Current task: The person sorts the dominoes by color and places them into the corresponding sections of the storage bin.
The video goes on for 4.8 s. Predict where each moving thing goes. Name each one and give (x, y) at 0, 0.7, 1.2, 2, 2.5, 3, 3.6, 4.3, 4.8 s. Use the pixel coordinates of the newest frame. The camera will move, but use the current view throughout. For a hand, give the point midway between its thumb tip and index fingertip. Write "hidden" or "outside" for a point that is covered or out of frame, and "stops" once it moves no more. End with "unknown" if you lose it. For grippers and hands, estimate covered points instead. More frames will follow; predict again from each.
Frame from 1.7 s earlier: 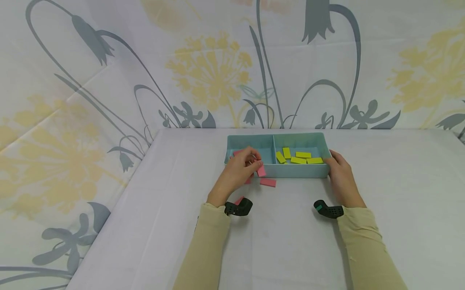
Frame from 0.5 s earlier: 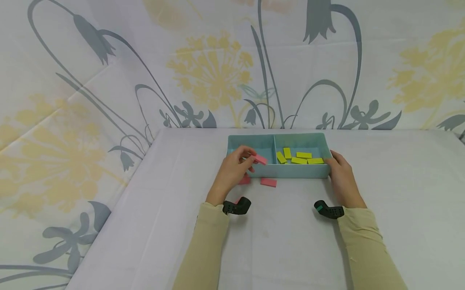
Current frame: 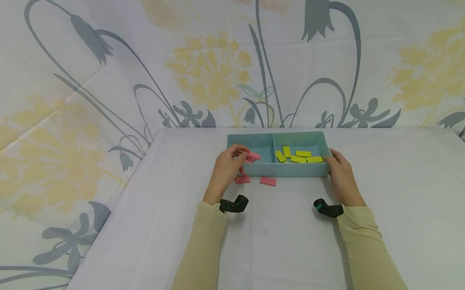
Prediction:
pink domino: (254, 155) (247, 155) (241, 156) stops
left hand: (250, 152) (243, 152) (244, 153) (242, 152) (246, 152) (250, 152) (261, 165) (266, 175) (268, 179)

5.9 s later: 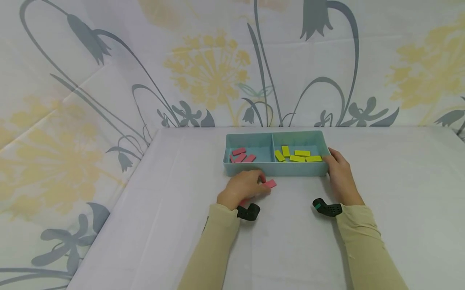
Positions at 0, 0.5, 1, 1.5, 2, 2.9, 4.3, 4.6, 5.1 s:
pink domino: (270, 185) (268, 188) (267, 190) (269, 189) (271, 188) (271, 188) (262, 178) (254, 175) (250, 165)
left hand: (268, 187) (266, 188) (263, 190) (264, 191) (267, 190) (269, 191) (260, 181) (252, 178) (248, 166)

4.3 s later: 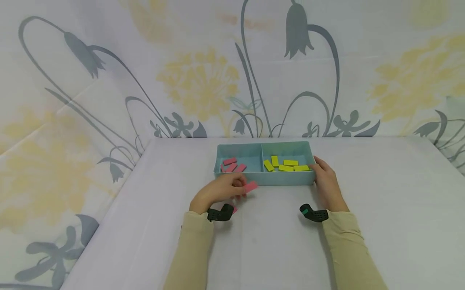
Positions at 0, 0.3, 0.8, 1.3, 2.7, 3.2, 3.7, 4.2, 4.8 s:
pink domino: (251, 187) (243, 184) (239, 174) (241, 168) (247, 160) stops
left hand: (249, 190) (242, 187) (237, 175) (242, 169) (243, 159) stops

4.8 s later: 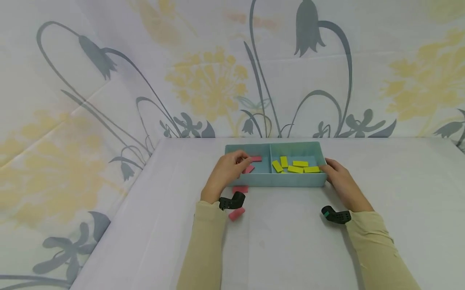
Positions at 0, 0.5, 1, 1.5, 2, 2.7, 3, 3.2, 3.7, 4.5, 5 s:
pink domino: (237, 213) (237, 213) (237, 213) (235, 217) (239, 216) (242, 215) (243, 217) (247, 220) (254, 222) (255, 208) (253, 202)
left hand: (253, 161) (252, 176) (248, 194) (247, 208) (244, 205) (242, 205) (245, 207) (248, 213) (254, 219) (254, 209) (254, 201)

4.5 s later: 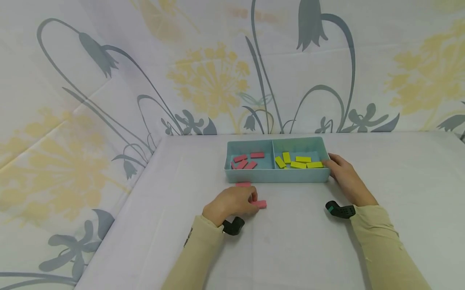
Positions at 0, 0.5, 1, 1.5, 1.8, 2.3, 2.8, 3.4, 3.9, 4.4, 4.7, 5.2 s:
pink domino: (259, 205) (257, 198) (254, 191) (244, 184) (236, 179) (243, 176) (259, 168) (257, 162) (262, 162) (259, 161) (264, 166) (264, 166)
left hand: (257, 205) (258, 197) (255, 186) (247, 178) (239, 173) (246, 169) (258, 162) (256, 160) (261, 157) (262, 160) (261, 161) (261, 157)

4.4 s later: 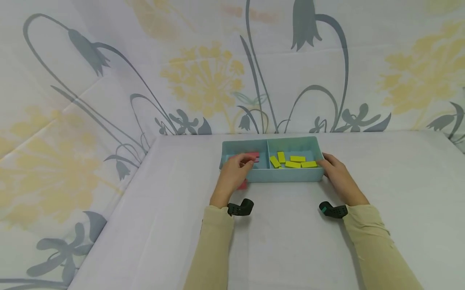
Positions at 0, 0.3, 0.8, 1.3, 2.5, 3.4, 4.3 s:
pink domino: (242, 185) (242, 185) (242, 185) (242, 185) (242, 185) (245, 186) (248, 193)
left hand: (257, 160) (256, 161) (256, 157) (263, 168) (241, 187) (253, 194) (252, 191)

